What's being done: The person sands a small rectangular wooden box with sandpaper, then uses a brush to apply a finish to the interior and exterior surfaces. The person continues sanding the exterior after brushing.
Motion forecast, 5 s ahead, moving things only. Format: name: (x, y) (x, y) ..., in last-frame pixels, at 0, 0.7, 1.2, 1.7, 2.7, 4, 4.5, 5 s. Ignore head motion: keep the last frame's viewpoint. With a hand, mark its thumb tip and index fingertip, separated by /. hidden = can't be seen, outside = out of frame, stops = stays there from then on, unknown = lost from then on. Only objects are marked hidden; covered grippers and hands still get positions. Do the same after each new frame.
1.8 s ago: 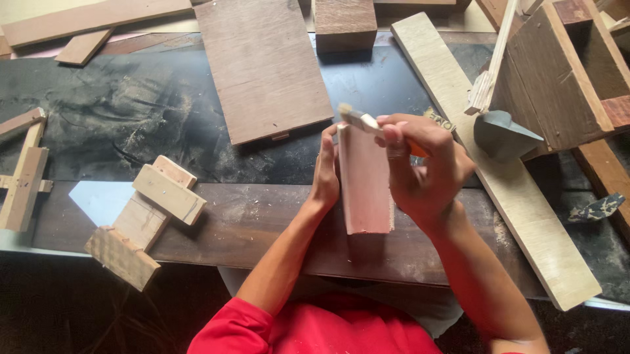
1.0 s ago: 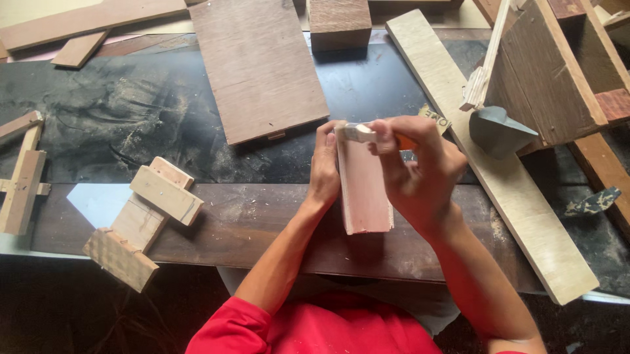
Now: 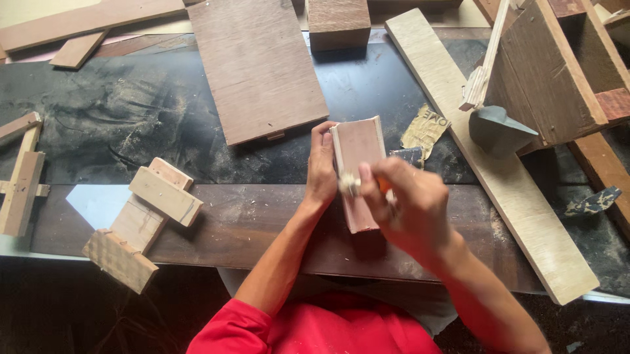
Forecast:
small rectangular wooden box: (360, 175) (364, 174) (361, 173) (358, 174) (360, 183) (353, 176) (351, 166) (354, 174)
paintbrush with orange-tipped handle: (370, 184) (406, 134) (408, 180) (451, 236) (412, 216) (414, 207) (425, 183) (425, 183)
left hand: (326, 133)/(339, 126) (324, 132)/(339, 124) (339, 140)/(330, 125) (335, 143)/(328, 129) (342, 148)/(337, 133) (341, 160)/(316, 122) (339, 152)/(305, 115) (355, 192)/(344, 139)
right hand: (362, 172)/(377, 176) (409, 122)/(417, 121) (416, 184)/(422, 181) (464, 214)/(468, 217) (414, 188)/(416, 177) (414, 190)/(417, 180) (402, 202)/(412, 184) (385, 204)/(383, 186)

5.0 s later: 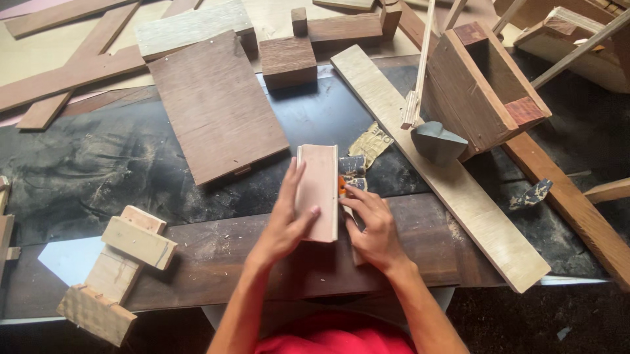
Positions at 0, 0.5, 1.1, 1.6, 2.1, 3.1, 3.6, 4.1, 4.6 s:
small rectangular wooden box: (317, 193) (321, 196) (314, 206) (320, 217) (324, 218) (323, 215) (322, 214) stops
dark worn sandpaper piece: (353, 174) (353, 174) (401, 145) (335, 186) (326, 175) (333, 169) (339, 200) (339, 207) (326, 183)
left hand: (319, 210)/(302, 162) (309, 224)/(280, 161) (291, 209)/(284, 157) (314, 190)/(315, 157) (315, 190)/(312, 168) (311, 188)/(308, 167) (311, 186)/(306, 166) (309, 185)/(305, 167) (305, 187)/(300, 169)
right hand: (349, 218)/(344, 201) (369, 175)/(395, 147) (391, 151)/(401, 151) (342, 197)/(336, 176) (328, 193)/(332, 165) (340, 193)/(342, 183) (354, 225)/(337, 200) (357, 239)/(335, 210) (347, 204)/(329, 180)

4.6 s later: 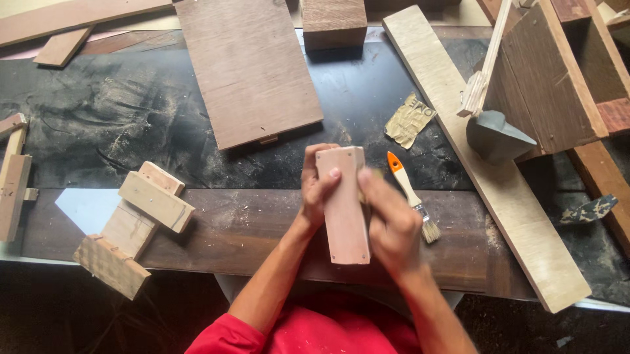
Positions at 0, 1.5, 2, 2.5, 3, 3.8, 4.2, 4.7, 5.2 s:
dark worn sandpaper piece: (370, 187) (359, 171) (356, 162) (361, 170) (373, 186) hidden hidden hidden hidden
left hand: (335, 174)/(332, 152) (334, 173)/(332, 150) (332, 164)/(331, 144) (339, 169)/(349, 146) (346, 175)/(355, 149) (345, 174)/(354, 149) (344, 174)/(352, 149) (341, 175)/(350, 150) (340, 170)/(347, 144)
right hand: (381, 201)/(366, 173) (373, 191)/(362, 166) (372, 184)/(356, 156) (378, 184)/(364, 160) (390, 195)/(374, 167) (368, 164)/(365, 139) (373, 188)/(367, 162) (374, 185)/(366, 159) (374, 179)/(364, 150)

